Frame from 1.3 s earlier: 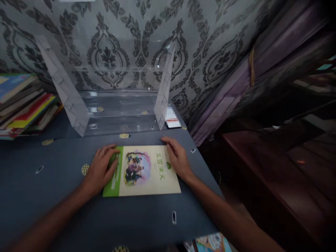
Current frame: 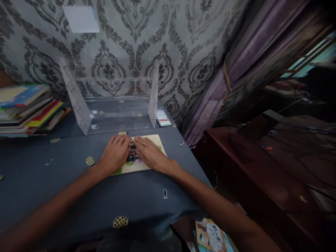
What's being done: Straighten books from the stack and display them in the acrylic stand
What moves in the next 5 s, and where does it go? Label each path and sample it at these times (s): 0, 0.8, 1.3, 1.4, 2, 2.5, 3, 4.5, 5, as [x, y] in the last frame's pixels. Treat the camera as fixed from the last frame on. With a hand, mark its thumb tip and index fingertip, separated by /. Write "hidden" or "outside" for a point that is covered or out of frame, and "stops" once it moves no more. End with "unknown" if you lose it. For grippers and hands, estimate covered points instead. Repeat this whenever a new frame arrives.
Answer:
cream and green illustrated book: [138, 153] [139, 153] [138, 171] [139, 173] [140, 173] [136, 165] [137, 164] [121, 164] [121, 163]
left hand: [127, 148]/[130, 142] [116, 141]/[120, 139] [127, 148]/[128, 151] [127, 149]/[130, 149] [127, 150]/[131, 149] [124, 142]/[127, 143] [128, 143]/[131, 142] [142, 155]/[138, 146] [145, 157]/[142, 144]
right hand: [137, 150]/[132, 142] [154, 144]/[151, 138] [142, 143]/[135, 143] [137, 144]/[128, 143] [151, 154]/[150, 144] [144, 141]/[141, 136] [147, 171]/[145, 155] [151, 151]/[145, 152] [156, 135]/[151, 134]

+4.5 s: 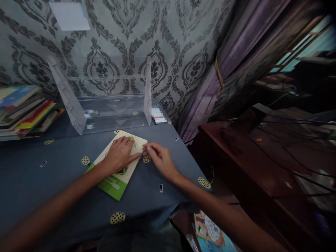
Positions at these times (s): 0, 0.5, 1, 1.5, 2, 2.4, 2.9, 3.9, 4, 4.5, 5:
left hand: [138, 152]/[134, 143] [141, 154]/[138, 141] [141, 153]/[138, 145] [141, 151]/[137, 147] [140, 153]/[139, 150] [139, 150]/[138, 149] [139, 149]/[138, 148] [129, 174]/[130, 158] [131, 179]/[131, 158] [140, 177]/[140, 160] [141, 166]/[139, 158]
right hand: [146, 147]/[141, 149] [151, 132]/[146, 131] [152, 132]/[147, 130] [152, 132]/[148, 130] [152, 132]/[148, 130] [152, 132]/[148, 130] [153, 130]/[149, 129] [133, 134]/[129, 137] [127, 131]/[124, 135] [135, 136]/[131, 139] [148, 140]/[144, 145]

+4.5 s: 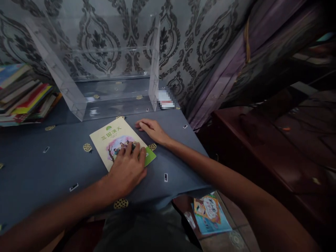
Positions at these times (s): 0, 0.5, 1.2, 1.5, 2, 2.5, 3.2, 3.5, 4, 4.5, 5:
cream and green illustrated book: [122, 147] [122, 143] [121, 144] [121, 145] [121, 147] [121, 148] [120, 144] [122, 140] [123, 140] [121, 149] [120, 150]
left hand: [143, 166]/[143, 148] [145, 154]/[143, 146] [146, 153]/[143, 147] [146, 154]/[143, 146] [137, 150]/[137, 145] [97, 137]/[97, 132] [105, 139]/[107, 131] [104, 136]/[108, 125] [101, 141]/[114, 132] [100, 139]/[108, 135] [145, 145]/[141, 133]
right hand: [138, 123]/[134, 126] [152, 127]/[148, 132] [155, 125]/[149, 131] [157, 124]/[149, 124] [146, 137]/[144, 143] [134, 142]/[128, 138] [135, 140]/[128, 133] [138, 138]/[132, 121] [151, 132]/[143, 126] [143, 147]/[133, 151] [159, 125]/[151, 116]

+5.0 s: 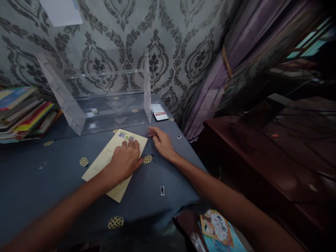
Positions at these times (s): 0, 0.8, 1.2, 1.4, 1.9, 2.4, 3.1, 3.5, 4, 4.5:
cream and green illustrated book: [117, 162] [118, 161] [117, 161] [117, 162] [117, 160] [116, 158] [117, 155] [117, 156] [119, 157] [120, 160]
left hand: [141, 156]/[137, 145] [140, 149]/[134, 153] [138, 149]/[133, 154] [141, 152]/[135, 152] [111, 187]/[117, 161] [126, 182]/[127, 164] [135, 170]/[131, 169] [134, 170]/[132, 168] [89, 162]/[110, 151] [108, 163]/[126, 157]
right hand: [154, 137]/[146, 129] [155, 134]/[150, 122] [157, 133]/[153, 120] [154, 136]/[147, 123] [146, 142]/[139, 136] [132, 136]/[124, 131] [149, 145]/[143, 141] [150, 146]/[143, 142] [142, 156]/[136, 156] [127, 150]/[122, 148]

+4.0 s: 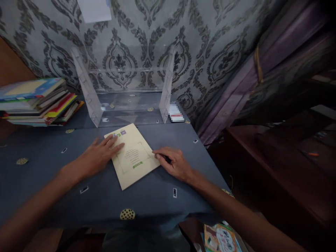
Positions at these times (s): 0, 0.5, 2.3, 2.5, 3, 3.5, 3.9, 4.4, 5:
cream and green illustrated book: [133, 154] [132, 157] [127, 70] [127, 71] [134, 54] outside outside [154, 18] [153, 20]
left hand: [104, 154]/[124, 147] [120, 158]/[138, 154] [87, 52]/[108, 58] [92, 50]/[107, 59] [105, 29]/[109, 61] unknown
right hand: [156, 156]/[150, 155] [141, 148]/[136, 145] [158, 62]/[151, 72] [156, 60]/[153, 76] [161, 37]/[162, 63] outside outside [172, 5]/[175, 23] [170, 11]/[172, 22]

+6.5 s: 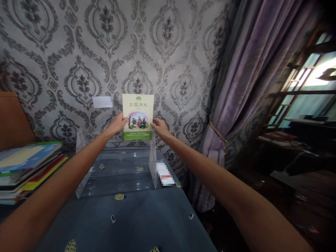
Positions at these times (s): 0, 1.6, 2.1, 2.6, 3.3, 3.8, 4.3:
blue book with a pale yellow label: [20, 157] [20, 157] [20, 157] [20, 157] [17, 159] [3, 170] outside
left hand: [128, 118]/[127, 118] [130, 141]/[139, 151] unknown
right hand: [151, 124]/[148, 121] [159, 126]/[158, 122] [141, 177]/[138, 171] [100, 229]/[93, 223] [106, 229]/[99, 231] [101, 228]/[99, 231] [101, 229]/[103, 213]

